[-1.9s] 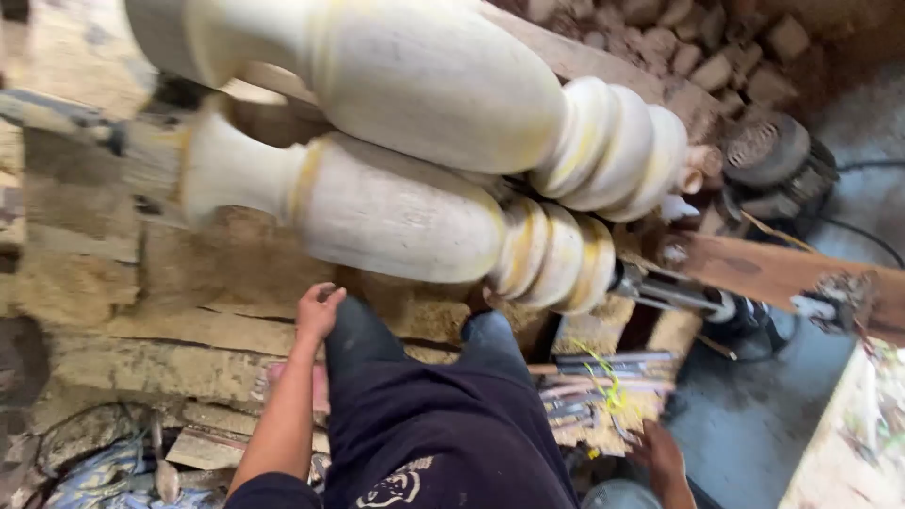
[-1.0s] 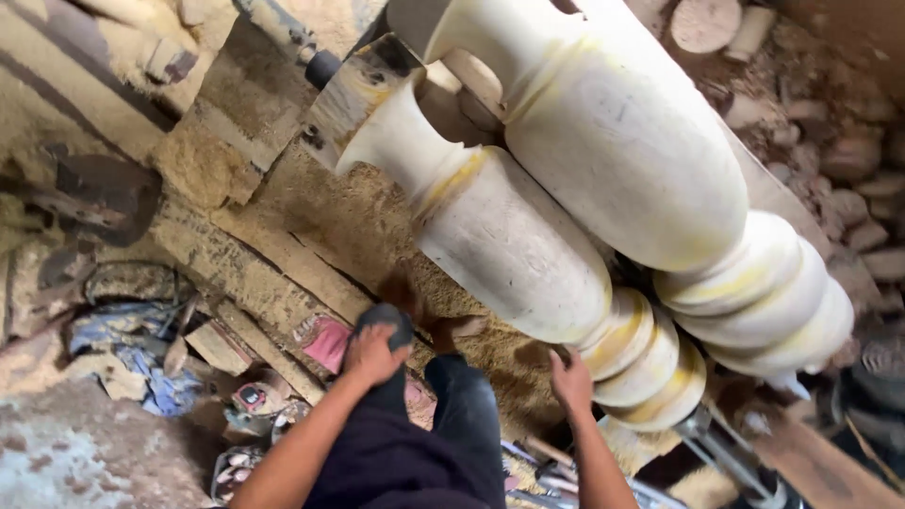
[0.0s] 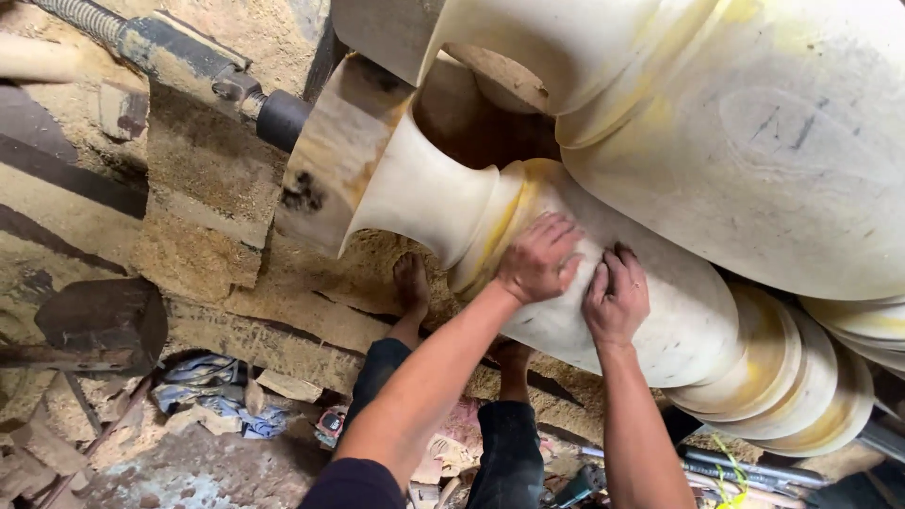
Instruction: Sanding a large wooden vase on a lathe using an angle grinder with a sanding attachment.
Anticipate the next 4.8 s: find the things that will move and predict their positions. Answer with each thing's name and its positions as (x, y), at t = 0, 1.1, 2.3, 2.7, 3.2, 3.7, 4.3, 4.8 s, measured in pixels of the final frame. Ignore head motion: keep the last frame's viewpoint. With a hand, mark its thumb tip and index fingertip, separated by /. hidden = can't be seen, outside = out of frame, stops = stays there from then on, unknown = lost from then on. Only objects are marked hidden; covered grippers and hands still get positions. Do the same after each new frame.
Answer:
large pale wooden vase (the smaller of two): (601, 283) (594, 285) (593, 275) (594, 273) (596, 273) (589, 267) (600, 277) (600, 277)
left hand: (582, 257)/(584, 234) (365, 338)/(347, 320) (452, 385)/(445, 368) (514, 389)/(508, 354) (515, 386)/(512, 353) (521, 416)/(521, 374) (531, 408)/(535, 400) (570, 399)/(574, 382)
right hand: (602, 266)/(606, 252) (544, 334)/(590, 311) (556, 328)/(614, 286) (577, 304)/(619, 278) (593, 294)/(621, 275) (610, 288)/(627, 267) (525, 269)/(546, 247) (577, 486)/(551, 474)

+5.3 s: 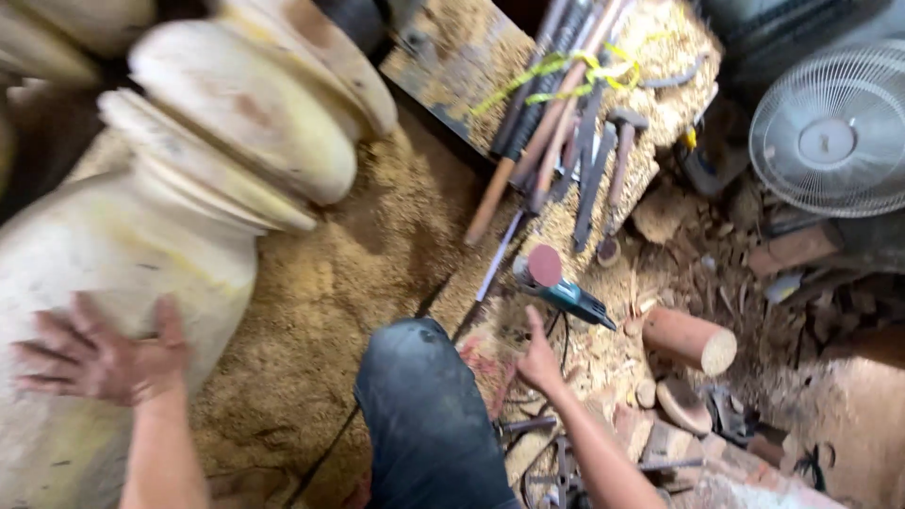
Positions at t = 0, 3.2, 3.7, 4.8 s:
teal angle grinder with sanding disc: (563, 291) (436, 300) (353, 325) (346, 299)
left hand: (165, 294)/(74, 288) (388, 309)/(421, 297) (281, 350)/(294, 327) (301, 270)/(301, 276)
right hand: (521, 349)/(528, 309) (541, 324)/(525, 299) (287, 366)/(298, 311) (310, 300)/(306, 267)

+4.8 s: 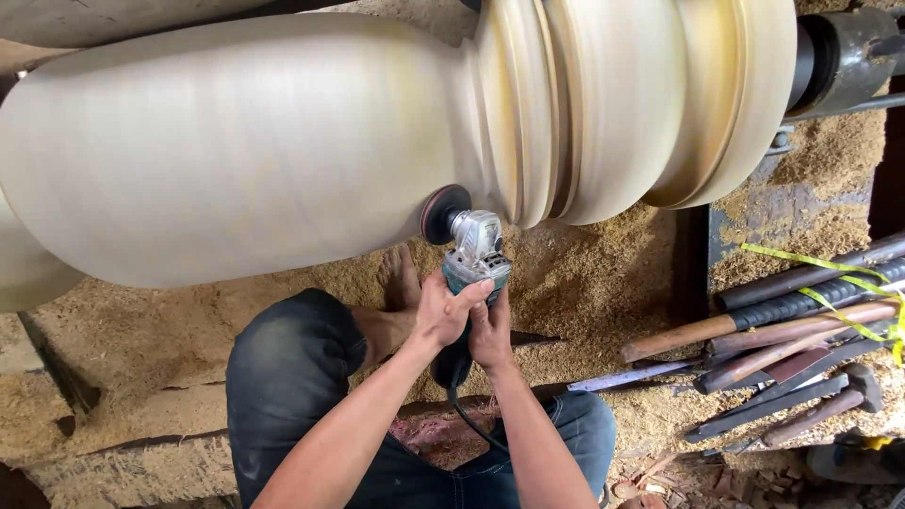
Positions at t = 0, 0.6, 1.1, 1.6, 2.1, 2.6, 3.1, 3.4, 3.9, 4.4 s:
teal angle grinder with sanding disc: (468, 283) (478, 274) (473, 276) (480, 267) (462, 281) (447, 295) (424, 304) (406, 306) (369, 300) (414, 293)
left hand: (502, 279)/(487, 271) (512, 272)/(493, 267) (514, 278)/(482, 268) (520, 269)/(491, 263) (490, 275)/(479, 273) (465, 287)/(463, 291) (421, 298)/(432, 304) (391, 304)/(409, 308) (339, 294)/(380, 264) (401, 286)/(424, 259)
right hand: (472, 295)/(490, 258) (481, 283)/(486, 250) (489, 288)/(479, 261) (496, 277)/(484, 253) (464, 286)/(481, 249) (443, 300)/(471, 259) (409, 312)/(448, 267) (388, 318)/(438, 263) (336, 327)/(393, 258) (375, 306)/(428, 244)

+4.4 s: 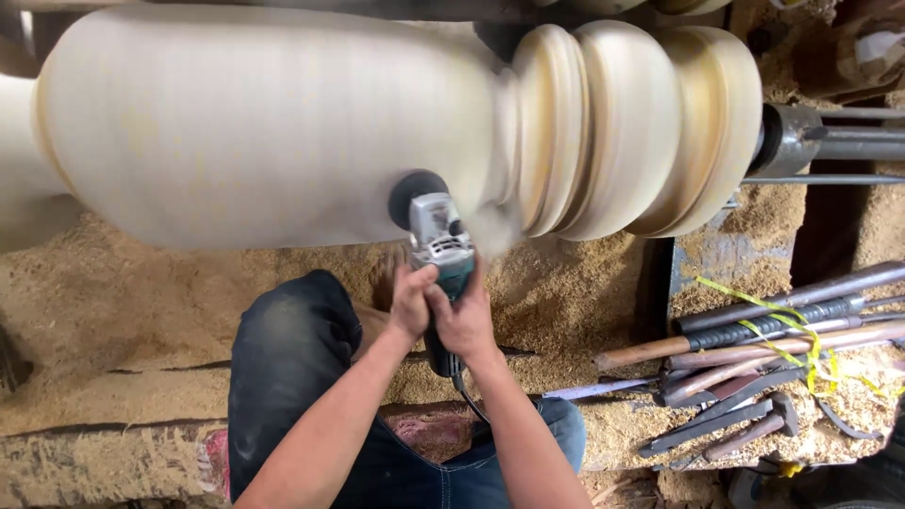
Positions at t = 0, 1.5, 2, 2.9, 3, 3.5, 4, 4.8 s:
teal angle grinder with sanding disc: (445, 271) (416, 264) (424, 267) (485, 266) (488, 267) (507, 313) (518, 294) (516, 288)
left hand: (442, 260)/(458, 242) (409, 245)/(434, 250) (412, 261)/(436, 301) (516, 262)/(502, 264) (519, 266)/(503, 269) (526, 311)/(535, 302) (541, 315)/(521, 291) (537, 308)/(522, 282)
right hand: (410, 279)/(457, 233) (390, 276)/(435, 236) (394, 280)/(445, 232) (490, 282)/(497, 253) (494, 281)/(498, 254) (484, 328)/(532, 291) (499, 319)/(533, 288) (501, 306)/(525, 277)

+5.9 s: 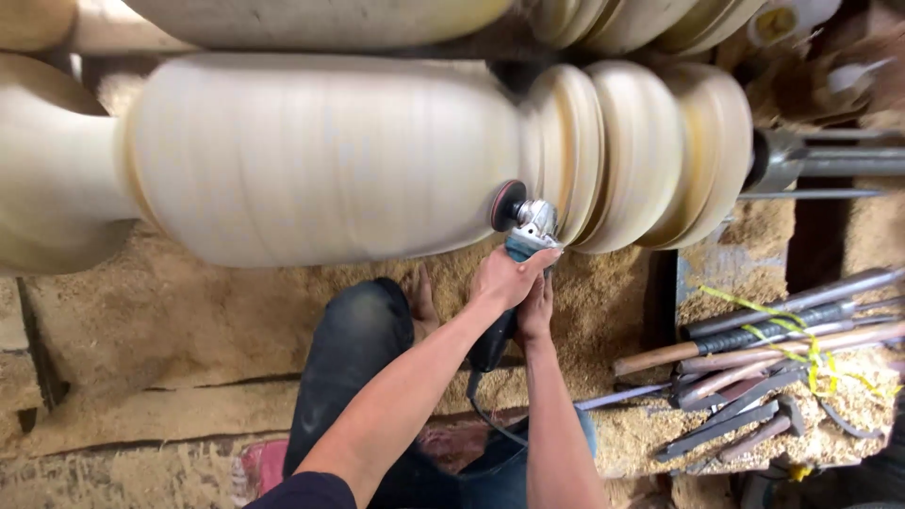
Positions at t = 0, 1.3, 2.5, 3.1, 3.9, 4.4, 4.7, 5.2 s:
teal angle grinder with sanding disc: (520, 257) (318, 286) (487, 278) (475, 280) (353, 295) (288, 280) (226, 290) (209, 272)
left hand: (566, 255)/(530, 260) (284, 271)/(330, 268) (511, 282)/(503, 274) (503, 294)/(495, 285) (352, 290)/(372, 295) (249, 264)/(294, 264) (157, 278)/(210, 274) (164, 263)/(220, 236)
right hand: (529, 272)/(524, 252) (289, 297)/(330, 251) (493, 287)/(503, 259) (473, 292)/(491, 262) (340, 302)/(381, 276) (282, 282)/(326, 254) (227, 291)/(271, 259) (182, 291)/(221, 243)

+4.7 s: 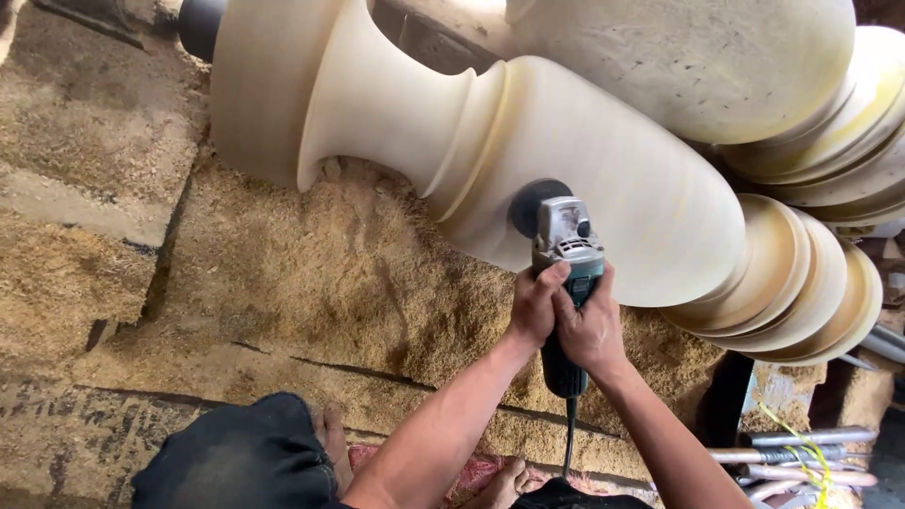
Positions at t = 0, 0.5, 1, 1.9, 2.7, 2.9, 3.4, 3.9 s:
teal angle grinder with sanding disc: (570, 281) (542, 257) (580, 281) (655, 326) (681, 361) (629, 332) (516, 311) (454, 311)
left hand: (583, 252)/(587, 263) (511, 234)/(548, 227) (597, 259)/(593, 276) (699, 321)/(686, 329) (730, 354)/(702, 348) (686, 316)/(668, 323) (529, 291)/(542, 289) (431, 280)/(480, 289)
right hand: (541, 281)/(575, 264) (513, 266)/(557, 234) (546, 291)/(581, 256) (615, 332)/(645, 312) (649, 389)/(667, 361) (634, 375)/(592, 331) (520, 347)/(507, 328) (447, 336)/(473, 318)

